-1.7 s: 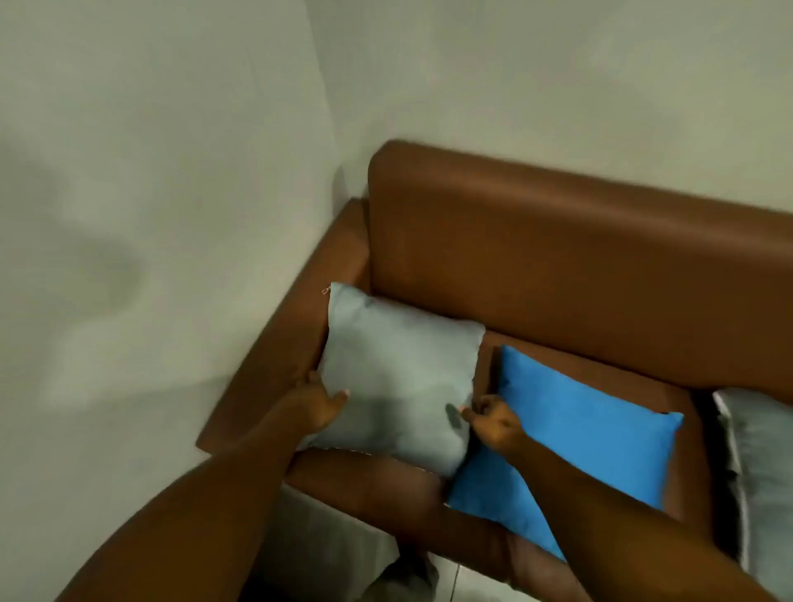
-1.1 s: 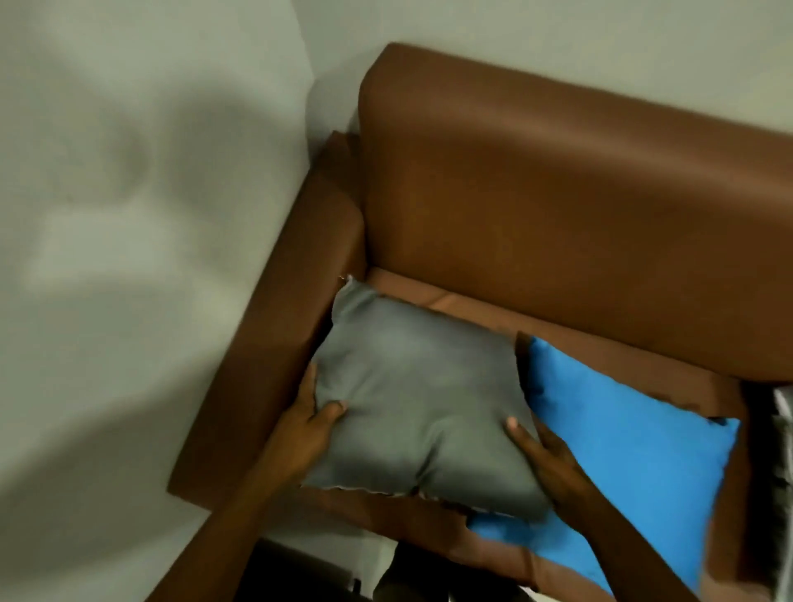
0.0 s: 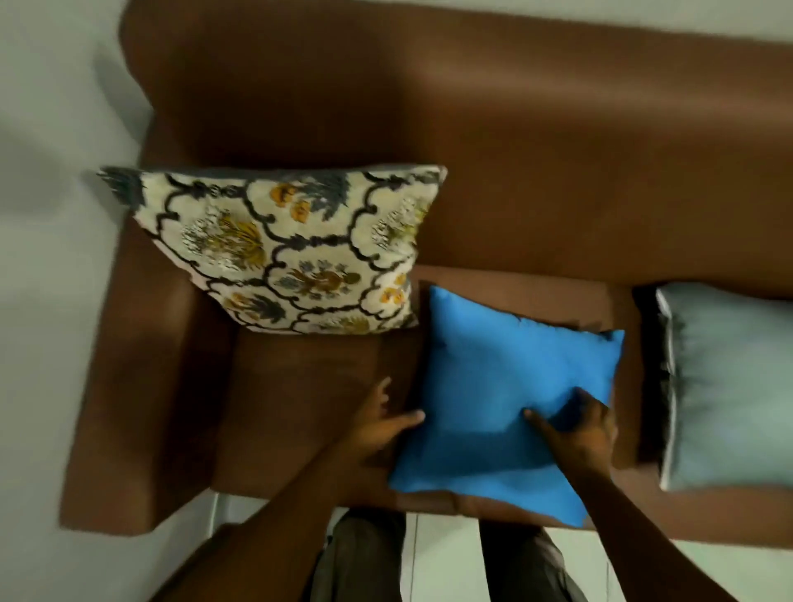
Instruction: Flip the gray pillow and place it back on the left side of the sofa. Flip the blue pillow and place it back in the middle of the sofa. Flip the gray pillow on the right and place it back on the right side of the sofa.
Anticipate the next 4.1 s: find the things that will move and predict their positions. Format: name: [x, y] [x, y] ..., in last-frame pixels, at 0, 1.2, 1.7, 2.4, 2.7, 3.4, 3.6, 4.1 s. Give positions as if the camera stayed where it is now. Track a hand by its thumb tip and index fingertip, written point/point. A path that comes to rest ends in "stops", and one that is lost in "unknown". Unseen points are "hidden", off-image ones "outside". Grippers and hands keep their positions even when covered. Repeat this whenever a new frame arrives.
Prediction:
blue patterned pillow: [511, 400] [555, 277] [527, 272] stops
gray and cream floral pillow: [734, 387] [734, 387] [734, 387] outside outside outside outside outside
left hand: [420, 415]/[393, 374] [528, 312]/[466, 262] [580, 379]/[512, 348] outside outside outside/[766, 284] outside outside
right hand: [527, 415]/[576, 402] [648, 294]/[655, 266] [786, 410]/outside outside outside outside outside [784, 376]/[771, 357]

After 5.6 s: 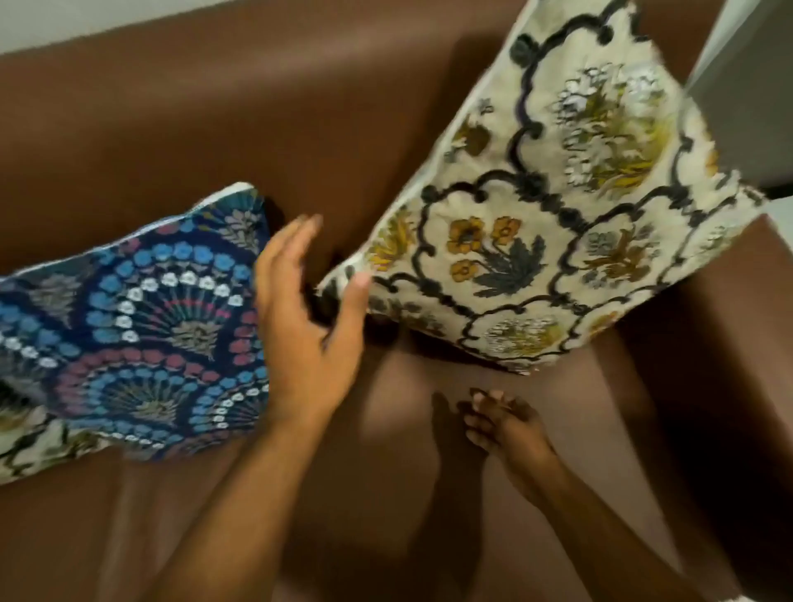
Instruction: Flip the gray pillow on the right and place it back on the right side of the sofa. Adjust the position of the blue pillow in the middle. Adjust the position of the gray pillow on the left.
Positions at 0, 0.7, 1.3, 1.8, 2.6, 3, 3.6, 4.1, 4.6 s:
gray and cream floral pillow: [37, 444] [37, 444] [37, 444] [37, 444] [37, 444] outside outside outside outside
blue patterned pillow: [143, 335] [141, 285] [158, 291] [162, 296] outside stops
left hand: [352, 268]/[298, 223] outside [76, 280]/[21, 167] [115, 283]/[29, 185] outside outside outside outside outside
right hand: [475, 400]/[478, 395] [232, 420]/[257, 389] [227, 425]/[257, 398] [225, 412]/[268, 386] [106, 500]/[136, 467] [26, 467]/[6, 460] outside/[19, 444] outside [17, 472]/outside

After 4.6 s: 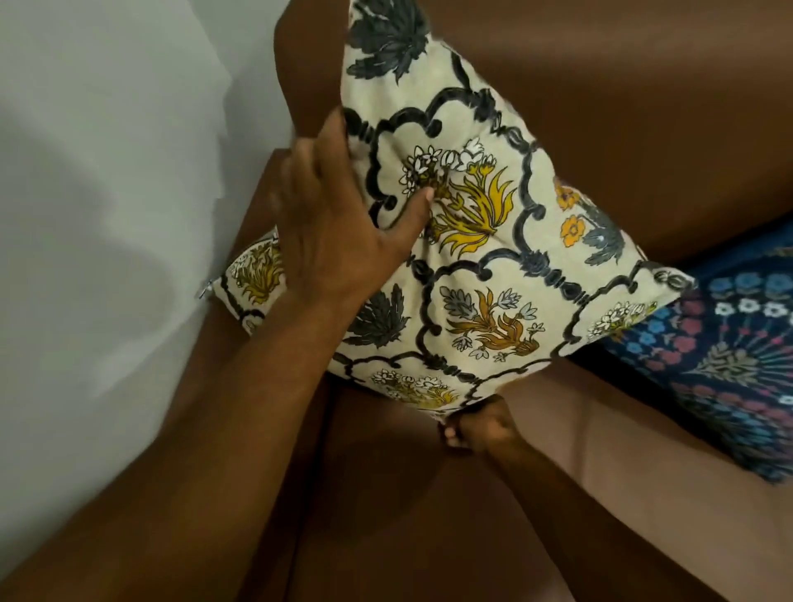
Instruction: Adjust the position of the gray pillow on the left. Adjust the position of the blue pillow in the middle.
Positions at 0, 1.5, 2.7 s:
gray and cream floral pillow: [446, 242] [624, 314] hidden
blue patterned pillow: [719, 348] outside outside
left hand: [425, 185]/[330, 117] outside outside
right hand: [453, 416]/[444, 415] outside outside

